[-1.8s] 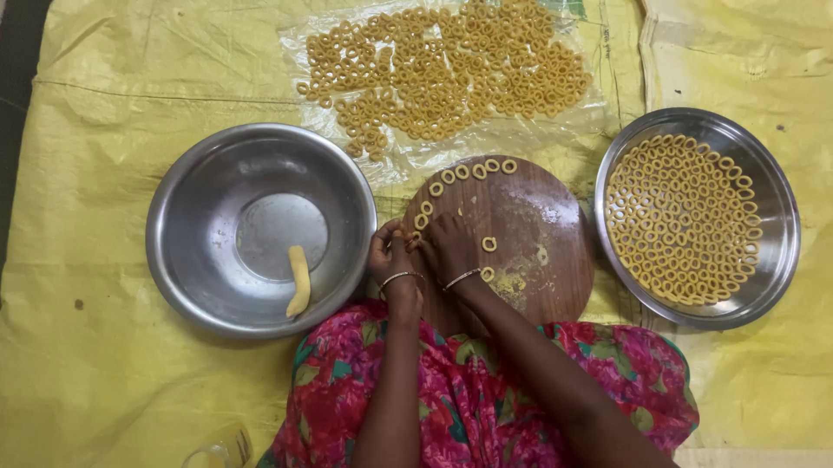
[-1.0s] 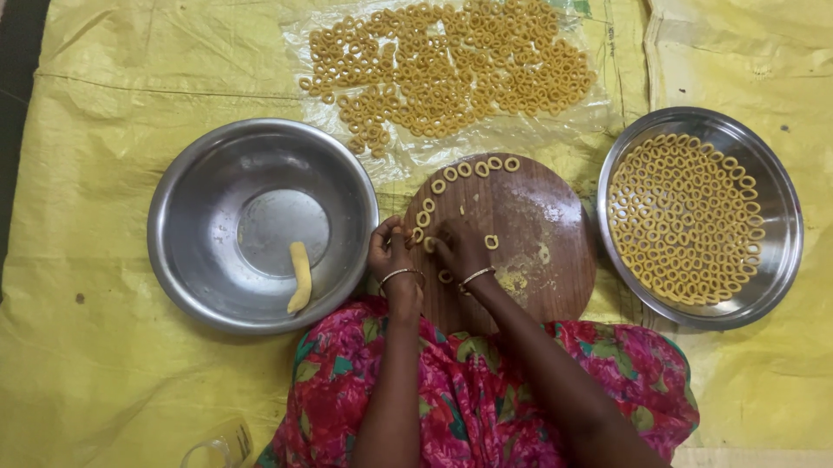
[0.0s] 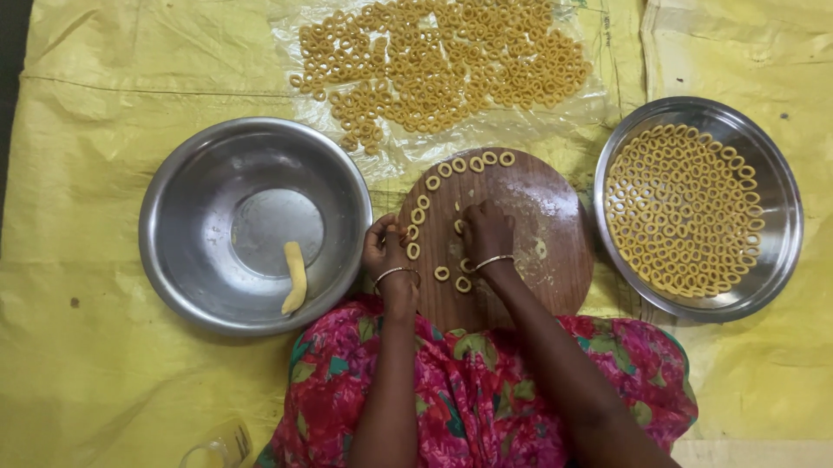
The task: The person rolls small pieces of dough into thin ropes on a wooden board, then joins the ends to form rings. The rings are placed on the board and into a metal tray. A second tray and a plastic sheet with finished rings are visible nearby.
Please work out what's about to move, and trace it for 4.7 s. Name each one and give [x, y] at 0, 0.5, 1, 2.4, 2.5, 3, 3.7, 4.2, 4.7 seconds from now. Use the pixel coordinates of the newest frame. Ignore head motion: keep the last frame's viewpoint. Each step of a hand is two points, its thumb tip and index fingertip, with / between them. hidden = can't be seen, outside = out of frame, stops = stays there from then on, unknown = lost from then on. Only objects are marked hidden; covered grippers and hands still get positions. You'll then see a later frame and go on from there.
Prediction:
small dough ring: [461, 226] [523, 166] [518, 164] stops
small dough ring: [486, 240] [486, 240] [486, 240] [530, 172] [526, 178] [530, 171] stops
small dough ring: [466, 265] [466, 265] [466, 265] [466, 265] [466, 265] [466, 265] [466, 264] [540, 185] [544, 179]
right hand: [465, 225]/[465, 218] [531, 164]/[536, 163] [527, 166]/[532, 163] [536, 183]/[538, 176] [530, 197]/[531, 190] [533, 182]/[539, 166] [469, 270]/[464, 258] [548, 185]/[554, 181] [556, 184]/[556, 175]

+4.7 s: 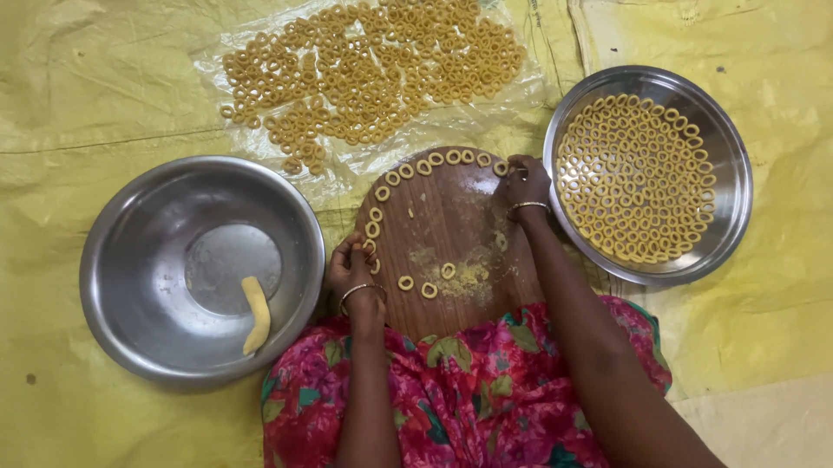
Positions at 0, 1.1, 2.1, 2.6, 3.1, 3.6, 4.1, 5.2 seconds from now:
small dough ring: [448, 270] [513, 178] [506, 175] stops
small dough ring: [405, 282] [405, 282] [510, 201] [521, 189] [514, 184] stops
small dough ring: [428, 290] [428, 290] [428, 290] [428, 290] [428, 290] [513, 215] [523, 202] [516, 191]
right hand: [515, 169]/[514, 159] [523, 179]/[526, 178] [508, 201]/[511, 199] [528, 186]/[533, 186] [453, 255]/[452, 248] [510, 217]/[512, 212] [528, 197]/[535, 194] [298, 261]/[274, 259]

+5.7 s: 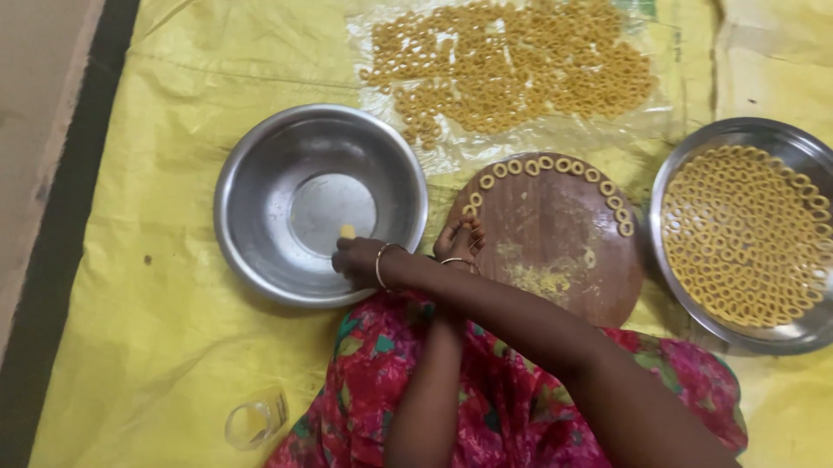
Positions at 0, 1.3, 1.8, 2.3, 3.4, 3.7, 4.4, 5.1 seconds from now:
thick yellow dough log: [346, 239] [485, 246] [323, 202] [315, 205] stops
small piece of yellow dough: hidden hidden [625, 249] [562, 232] [571, 245] [569, 247] [573, 236] [567, 246]
left hand: [467, 224]/[469, 220] [487, 205]/[485, 200] [384, 195]/[354, 175] [487, 290]/[498, 262] [500, 272]/[476, 249] [500, 264]/[477, 245] [500, 274]/[480, 250] [508, 278]/[480, 252]
right hand: [349, 276]/[343, 270] [539, 279]/[546, 261] [628, 252]/[619, 238] [558, 239]/[565, 225] [551, 267]/[554, 241] [583, 236]/[589, 222] [551, 250]/[572, 219] [536, 276]/[554, 240]

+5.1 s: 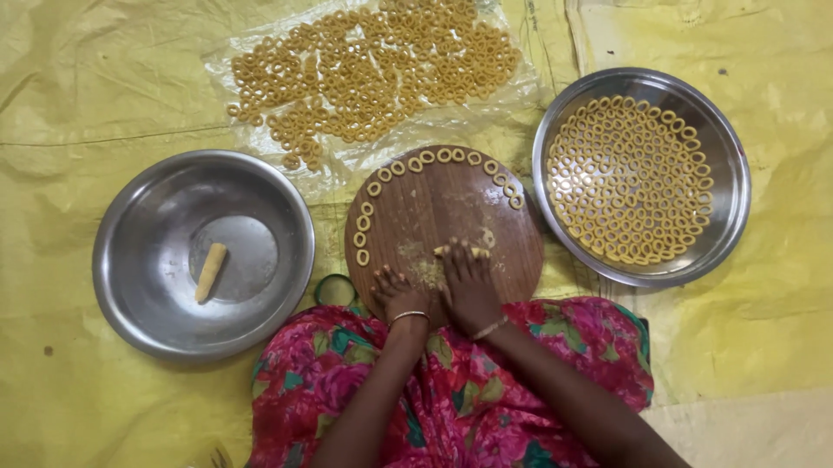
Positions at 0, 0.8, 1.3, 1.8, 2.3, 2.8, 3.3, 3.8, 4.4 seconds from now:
small piece of yellow dough: [462, 251] [450, 233] [461, 243] [472, 253] [465, 245] [457, 237] [451, 246] [449, 232] [446, 236]
right hand: [441, 286]/[448, 248] [451, 239]/[448, 230] [436, 222]/[444, 181] [454, 299]/[457, 259] [410, 219]/[427, 178] [432, 274]/[429, 241] [423, 285]/[421, 250] [414, 261]/[410, 226] [415, 269]/[407, 238]

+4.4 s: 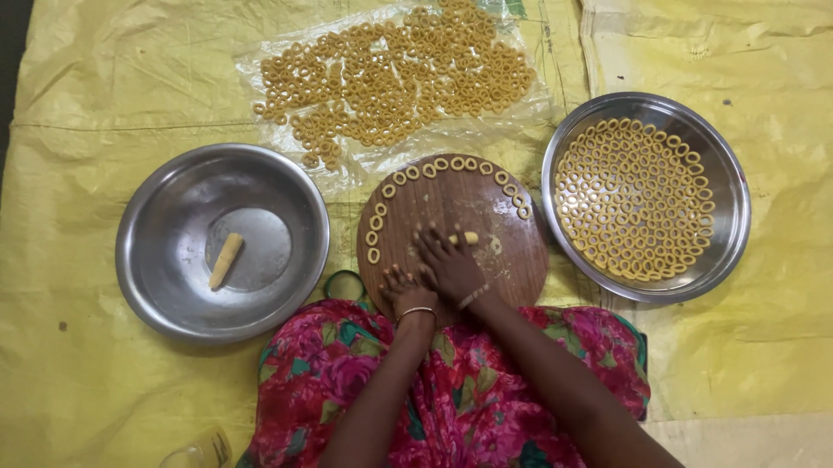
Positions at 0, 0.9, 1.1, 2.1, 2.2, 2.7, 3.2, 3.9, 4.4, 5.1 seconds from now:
right hand: [422, 269]/[416, 238] [431, 266]/[432, 233] [428, 256]/[429, 223] [438, 257]/[439, 223] [438, 253]/[439, 221] [440, 245]/[443, 211] [445, 270]/[450, 235] [445, 243]/[452, 207] [454, 273]/[462, 236] [456, 252]/[461, 217]

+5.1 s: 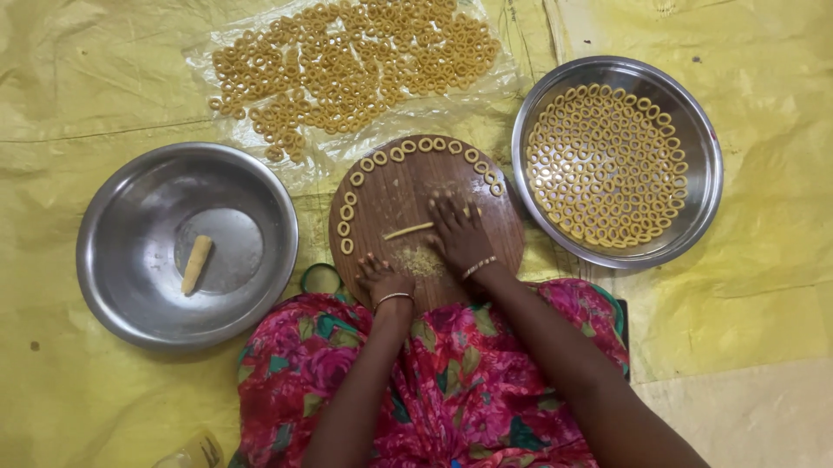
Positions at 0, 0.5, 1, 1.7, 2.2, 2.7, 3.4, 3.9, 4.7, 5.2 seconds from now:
small piece of yellow dough: [433, 224] [438, 236] [441, 242] [443, 238] [444, 240] [444, 227] [448, 237] [445, 226] [452, 246] [451, 232]
right hand: [429, 238]/[431, 202] [445, 268]/[448, 230] [444, 273]/[450, 235] [452, 267]/[458, 231] [455, 271]/[463, 235] [452, 243]/[461, 206] [462, 264]/[473, 227] [458, 240]/[472, 203] [476, 272]/[485, 233] [467, 252]/[483, 213]

